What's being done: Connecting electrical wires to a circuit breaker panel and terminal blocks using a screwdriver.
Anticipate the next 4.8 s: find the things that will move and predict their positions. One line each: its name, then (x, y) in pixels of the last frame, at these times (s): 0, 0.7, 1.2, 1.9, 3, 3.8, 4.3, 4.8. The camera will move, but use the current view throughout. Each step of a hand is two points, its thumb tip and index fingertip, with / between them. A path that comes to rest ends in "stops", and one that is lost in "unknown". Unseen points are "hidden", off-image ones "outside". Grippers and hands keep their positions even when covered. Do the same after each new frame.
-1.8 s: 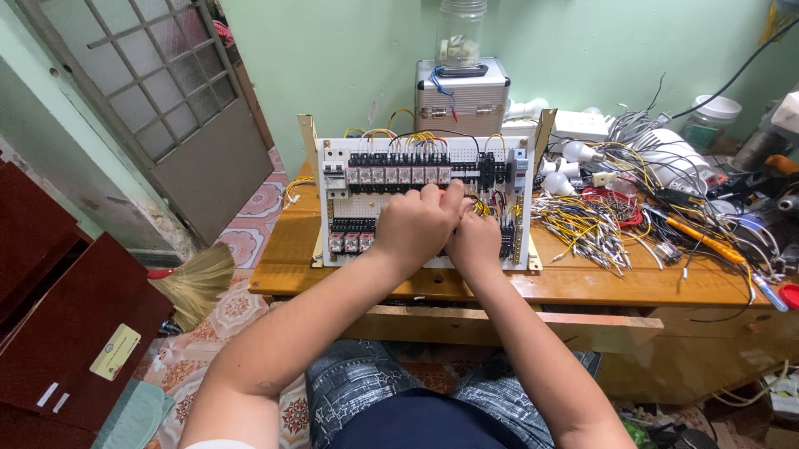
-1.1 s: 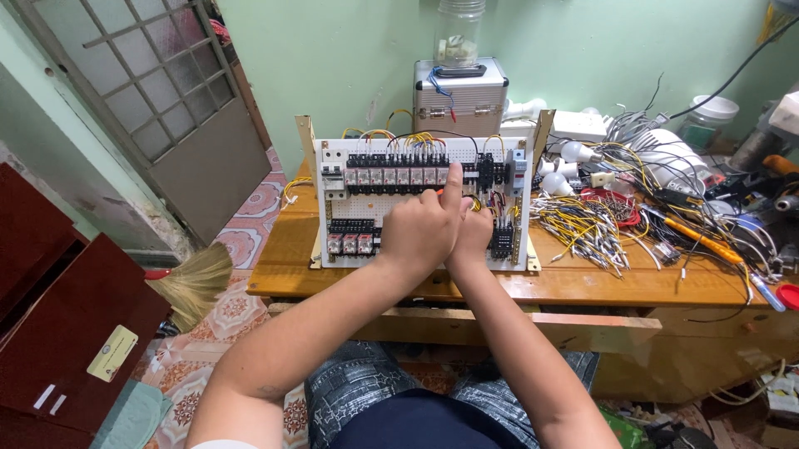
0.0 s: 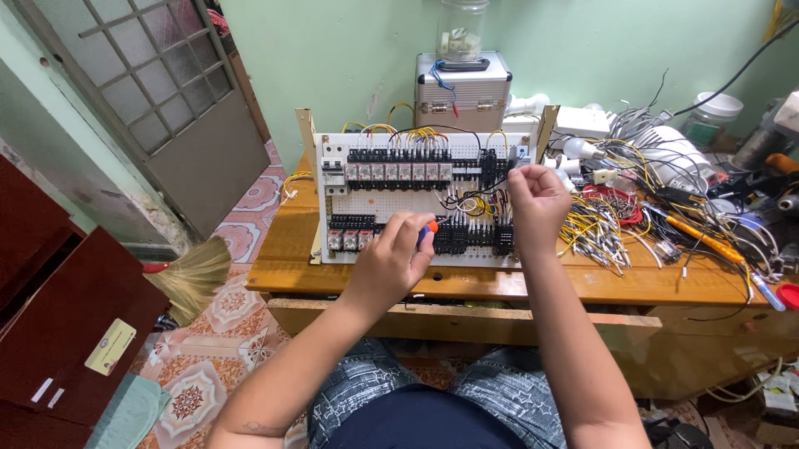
orange and blue screwdriver: (427, 231) (417, 216) (413, 212) (425, 202) hidden hidden hidden hidden
left hand: (429, 239)/(433, 218) (419, 224)/(423, 212) (413, 223)/(414, 210) (423, 212)/(426, 199) (447, 205)/(450, 193) (457, 190)/(464, 176) (461, 194)/(454, 167) (455, 202)/(462, 175)
right hand: (509, 172)/(511, 172) (436, 200)/(432, 181) (450, 200)/(456, 196) (447, 199)/(454, 203) (448, 200)/(450, 201) (453, 207)/(458, 213) (452, 209)/(457, 216) (452, 214)/(461, 221)

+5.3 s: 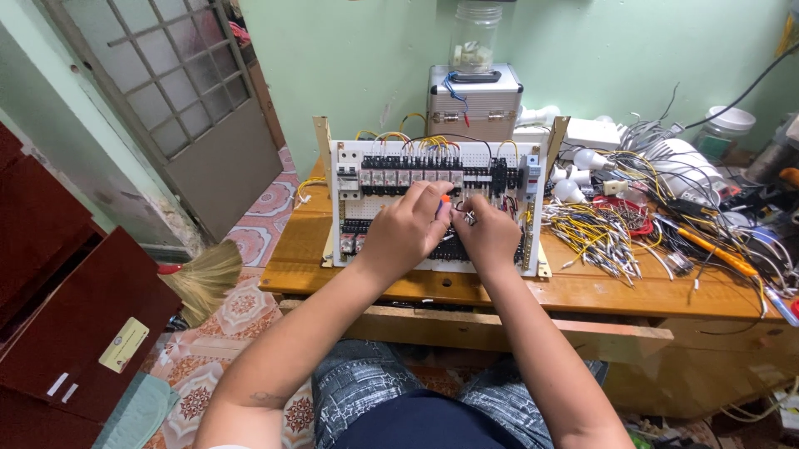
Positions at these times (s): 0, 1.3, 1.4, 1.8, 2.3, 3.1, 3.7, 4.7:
orange and blue screwdriver: (443, 203) hidden hidden hidden hidden (456, 201) (461, 212) (444, 245)
left hand: (448, 209)/(448, 188) (462, 208)/(462, 191) (462, 209)/(463, 196) (464, 211)/(457, 195) (470, 203)/(458, 145) (459, 202)/(458, 151) (458, 219)/(471, 177) (445, 256)/(448, 235)
right hand: (452, 214)/(466, 214) (459, 214)/(461, 211) (461, 212)/(460, 211) (463, 215)/(465, 221) (461, 215)/(465, 219) (471, 223)/(471, 220) (462, 248)/(473, 227) (477, 213)/(474, 206)

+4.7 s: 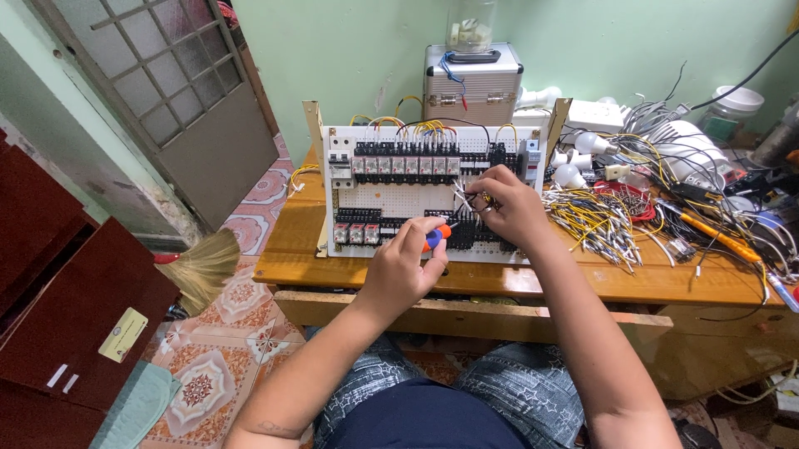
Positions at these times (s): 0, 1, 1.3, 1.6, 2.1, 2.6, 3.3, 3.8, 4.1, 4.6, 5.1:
orange and blue screwdriver: (438, 234) (456, 232) (461, 231) hidden hidden hidden hidden (467, 241) (465, 236) (456, 230) (459, 240)
left hand: (439, 246)/(442, 224) (481, 262)/(480, 242) (482, 256)/(482, 250) (477, 255)/(481, 245) (474, 247)/(473, 246) (473, 248)/(473, 250) (471, 251)/(482, 234) (473, 253)/(480, 224) (473, 252)/(483, 215) (482, 254)/(477, 206) (461, 255)/(464, 225)
right hand: (474, 200)/(470, 192) (461, 216)/(459, 207) (460, 216)/(460, 207) (463, 220)/(459, 207) (463, 219)/(459, 206) (460, 224)/(460, 207) (466, 221)/(460, 205) (464, 218)/(460, 206) (468, 213)/(460, 207) (468, 209)/(462, 206) (469, 204)/(461, 201)

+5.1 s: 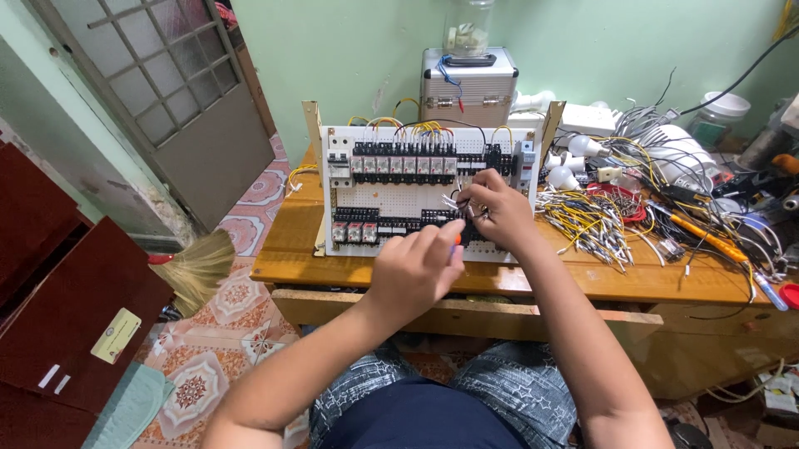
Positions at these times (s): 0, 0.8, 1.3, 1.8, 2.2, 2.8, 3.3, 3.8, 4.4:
orange and blue screwdriver: (457, 239) (433, 262) (430, 245) (431, 261) (418, 300) (430, 305) (434, 214) (446, 165) hidden
short white wire: hidden (458, 195) (456, 198) (452, 201) (448, 225) stops
left hand: (459, 254)/(462, 225) (460, 216)/(458, 218) (461, 211)/(451, 205) (451, 222)/(447, 225) (442, 258)/(438, 263) (450, 263)/(454, 266) (465, 190)/(455, 187) (451, 168)/(456, 143) (465, 179)/(479, 154)
right hand: (466, 205)/(459, 202) (465, 211)/(465, 203) (464, 209)/(465, 203) (463, 201)/(462, 195) (463, 214)/(463, 196) (453, 227)/(445, 225) (447, 241)/(443, 239) stops

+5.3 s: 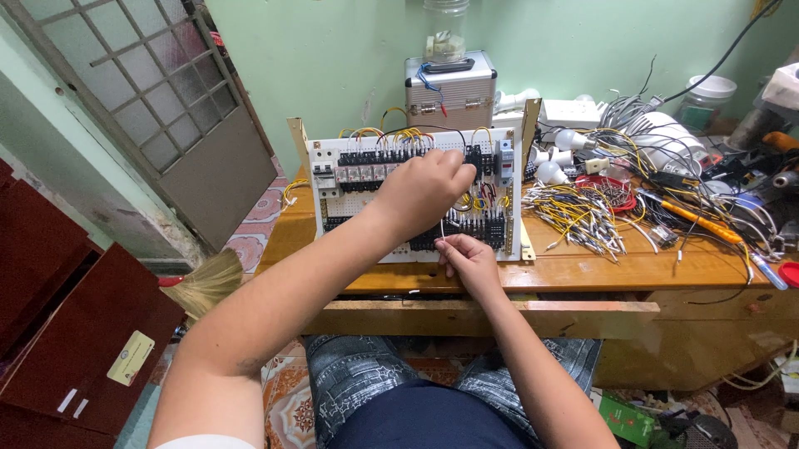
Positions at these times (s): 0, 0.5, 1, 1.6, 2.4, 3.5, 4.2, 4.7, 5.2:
short white wire: (442, 228) (442, 240) (443, 267) (449, 330) (428, 340) (440, 373) (442, 376) (420, 364) (428, 368)
left hand: (454, 176)/(455, 177) (464, 183)/(476, 149) (470, 198)/(485, 180) (450, 338)/(453, 321) (408, 351)/(404, 343) (413, 376)/(418, 373) (427, 406)/(431, 401) (409, 345)/(412, 339) (396, 367)/(401, 362)
right hand: (440, 243)/(437, 240) (441, 242)/(438, 241) (448, 270)/(444, 270) (463, 334)/(455, 333) (456, 346)/(450, 339) (474, 383)/(467, 375) (466, 375)/(462, 366) (440, 392)/(434, 386) (467, 368)/(460, 360)

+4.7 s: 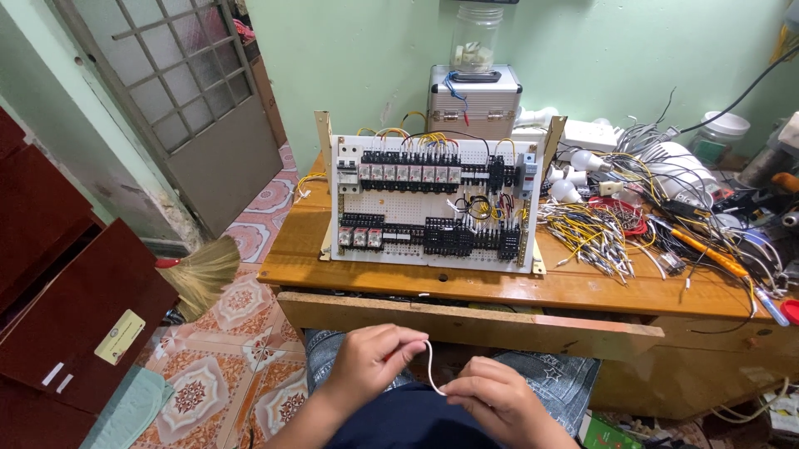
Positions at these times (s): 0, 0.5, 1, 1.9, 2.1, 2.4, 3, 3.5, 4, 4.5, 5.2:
short white wire: (431, 368) (438, 373) (439, 372) (441, 327) (439, 338) (449, 348) (435, 352) (443, 366) (447, 348) (448, 350) (438, 346)
left hand: (421, 348)/(424, 342) (406, 369)/(410, 364) (428, 373)/(424, 370) (413, 334)/(409, 316) (439, 348)/(441, 332) (442, 347)/(440, 342) (414, 341)/(412, 334) (423, 371)/(424, 369) (423, 362)/(429, 353) (419, 357)/(425, 349) (403, 342)/(414, 333)
right hand: (450, 398)/(444, 391) (477, 375)/(470, 367) (459, 374)/(451, 371) (473, 345)/(473, 339) (460, 352)/(461, 349) (462, 359)/(458, 357) (456, 371)/(454, 369) (462, 355)/(460, 352) (476, 353)/(477, 351) (477, 354)/(475, 351) (467, 360)/(463, 355)

